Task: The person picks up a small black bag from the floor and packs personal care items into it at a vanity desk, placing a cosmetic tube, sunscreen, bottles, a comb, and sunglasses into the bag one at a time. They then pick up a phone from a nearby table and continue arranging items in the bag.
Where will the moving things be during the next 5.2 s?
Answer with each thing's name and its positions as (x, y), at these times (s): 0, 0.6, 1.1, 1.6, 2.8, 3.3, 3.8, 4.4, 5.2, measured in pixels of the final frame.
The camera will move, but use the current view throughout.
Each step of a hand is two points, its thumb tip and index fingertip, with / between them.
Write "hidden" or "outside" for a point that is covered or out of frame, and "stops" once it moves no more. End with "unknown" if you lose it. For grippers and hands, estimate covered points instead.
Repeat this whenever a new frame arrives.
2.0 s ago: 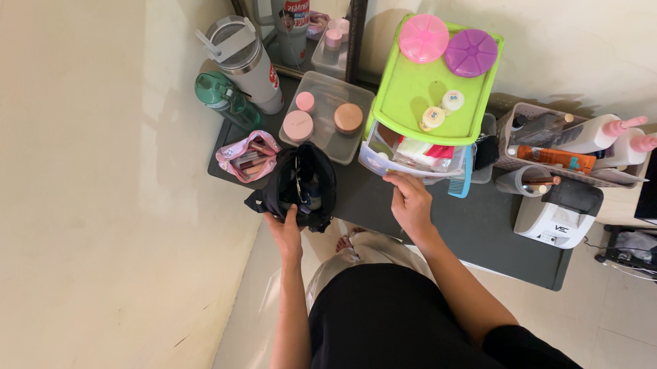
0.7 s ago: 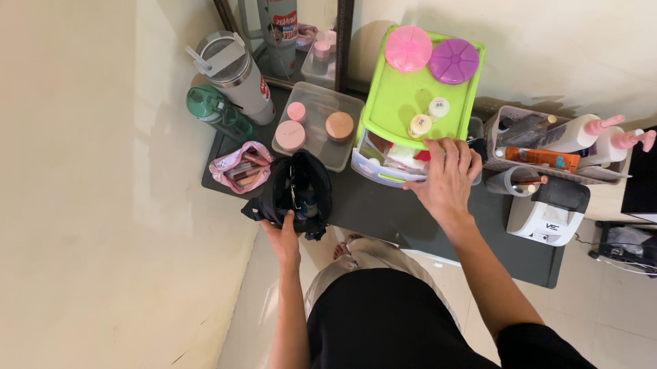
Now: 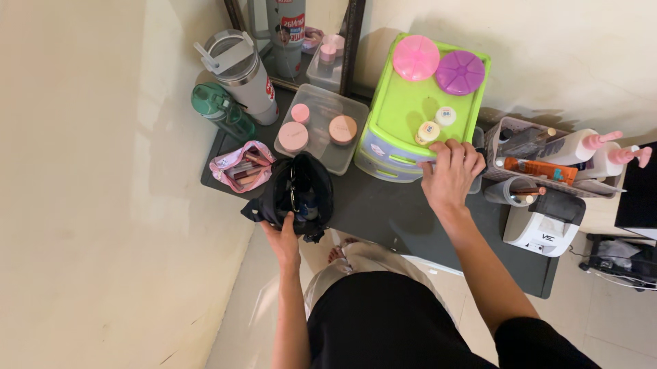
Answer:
clear drawer with green handle: (388, 172) (388, 172) (386, 171) (384, 183) (380, 198) stops
plain purple phone: hidden hidden hidden hidden hidden (377, 189) (377, 189) (377, 189) (365, 201)
right hand: (423, 162)/(435, 144) (387, 199)/(394, 174) (379, 202)/(394, 169) (372, 223)/(385, 193) (367, 208)/(365, 195) (419, 211)/(411, 207) (392, 204)/(378, 191) (382, 192)/(377, 190) (372, 197)/(365, 190)

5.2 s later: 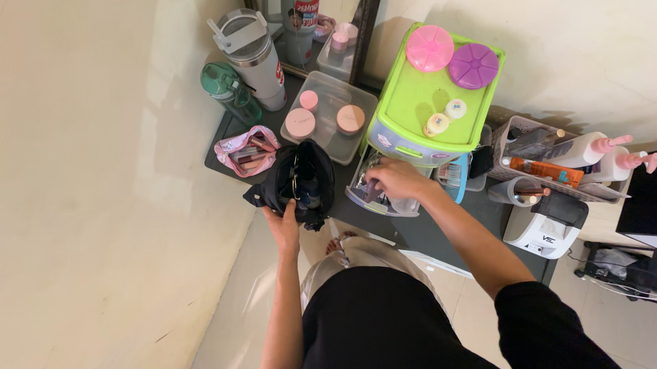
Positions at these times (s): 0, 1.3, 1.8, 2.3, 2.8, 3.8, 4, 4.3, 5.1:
small black bag: (298, 184) (288, 185) (291, 185) (296, 181) (298, 183) (326, 237) (351, 254) (413, 263) (515, 243)
plain purple phone: (374, 188) (305, 168) (282, 163) hidden hidden hidden hidden hidden (422, 269)
left hand: (292, 200)/(270, 189) (292, 199)/(269, 188) (290, 198)/(275, 191) (294, 198)/(279, 191) (296, 200)/(280, 193) (313, 240)/(302, 229) (341, 256)/(329, 241) (411, 273)/(394, 252) (502, 251)/(479, 230)
right hand: (377, 190)/(371, 182) (323, 154)/(335, 141) (294, 174)/(298, 161) (304, 187)/(293, 160) (321, 201)/(312, 184) (340, 234)/(350, 233) (368, 261)/(368, 252) (428, 274)/(438, 271) (534, 251)/(537, 251)

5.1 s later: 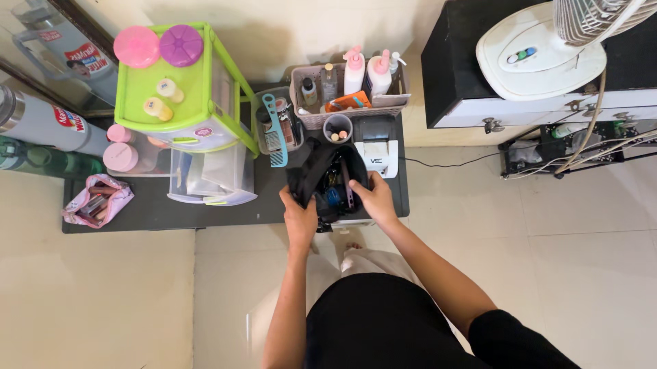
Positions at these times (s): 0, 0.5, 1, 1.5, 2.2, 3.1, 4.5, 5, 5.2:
small black bag: (328, 182) (326, 181) (360, 235) (490, 292) (637, 286) outside outside outside outside
left hand: (313, 195)/(290, 184) (316, 190)/(297, 174) (352, 219)/(331, 211) (481, 268)/(465, 264) (642, 264)/(620, 260) outside outside outside outside
right hand: (353, 183)/(359, 182) (340, 191)/(343, 183) (374, 237)/(378, 234) (528, 309)/(527, 310) outside outside outside outside outside

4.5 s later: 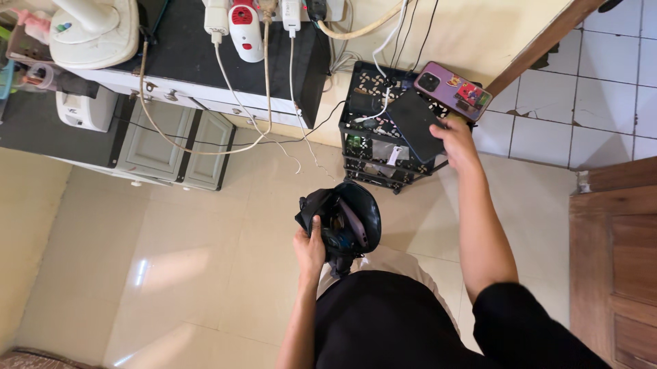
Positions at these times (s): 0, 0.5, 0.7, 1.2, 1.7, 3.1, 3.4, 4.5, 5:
small black bag: (341, 222) (345, 234) (346, 232) (331, 228) (328, 228) (323, 229) (323, 229) (327, 233) (336, 236)
dark phone with blue edge: (419, 125) (404, 206) (385, 235) (340, 228) (329, 216) (343, 248) stops
purple phone with stickers: (454, 91) (454, 91) (454, 91) (454, 91) (454, 91) (454, 91) (454, 91) (418, 115) (407, 135)
left hand: (317, 216)/(320, 233) (327, 218)/(330, 228) (334, 220)/(337, 228) (328, 229)/(326, 223) (319, 231)/(317, 224) (310, 241)/(306, 237) (309, 248)/(316, 244) (308, 250)/(316, 244) (315, 251)/(323, 247)
right hand: (431, 128)/(433, 123) (431, 204)/(426, 188) (398, 226)/(393, 211) (346, 223)/(343, 215) (332, 245)/(336, 223) (346, 226)/(349, 224) (356, 213)/(355, 212) (416, 141)/(419, 106) (406, 160)/(404, 128)

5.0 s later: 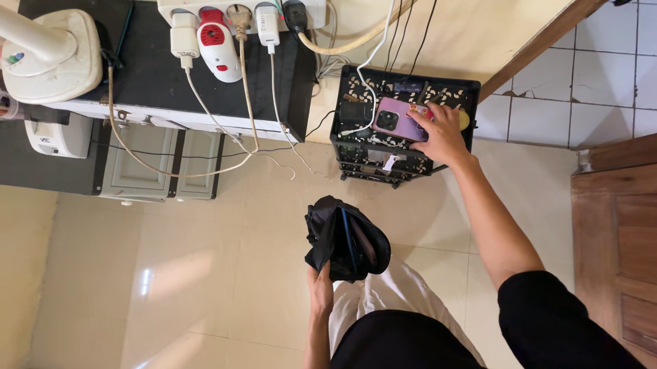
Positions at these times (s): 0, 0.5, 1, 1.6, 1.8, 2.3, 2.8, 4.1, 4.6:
small black bag: (346, 239) (351, 256) (343, 278) (292, 330) (281, 339) (261, 340) (238, 271) (39, 213) outside
left hand: (326, 258)/(334, 252) (331, 275)/(336, 268) (323, 303)/(326, 291) (270, 347)/(279, 338) (259, 360)/(265, 347) (238, 361)/(244, 348) (216, 291)/(222, 281) (28, 237)/(38, 231) outside
right hand: (414, 149)/(410, 115) (418, 155)/(415, 136) (416, 207)/(414, 195) (340, 292)/(335, 279) (328, 302)/(324, 290) (302, 300)/(297, 289) (264, 234)/(259, 229) (34, 169)/(36, 170) outside

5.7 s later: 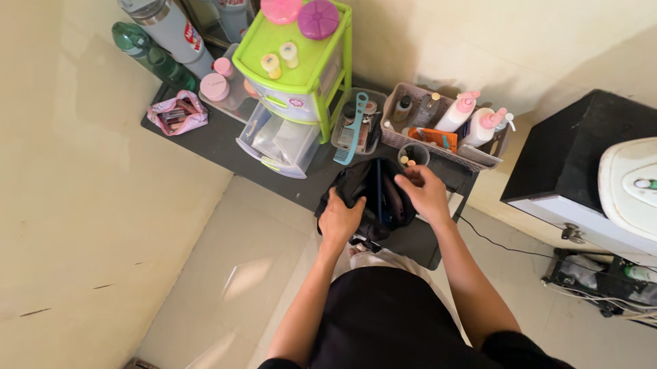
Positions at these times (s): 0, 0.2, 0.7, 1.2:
left hand: (363, 198)/(334, 186) (359, 193)/(344, 179) (363, 188)/(348, 171) (356, 192)/(335, 186)
right hand: (398, 179)/(405, 173) (398, 188)/(406, 176) (404, 178)/(407, 172) (387, 181)/(403, 156)

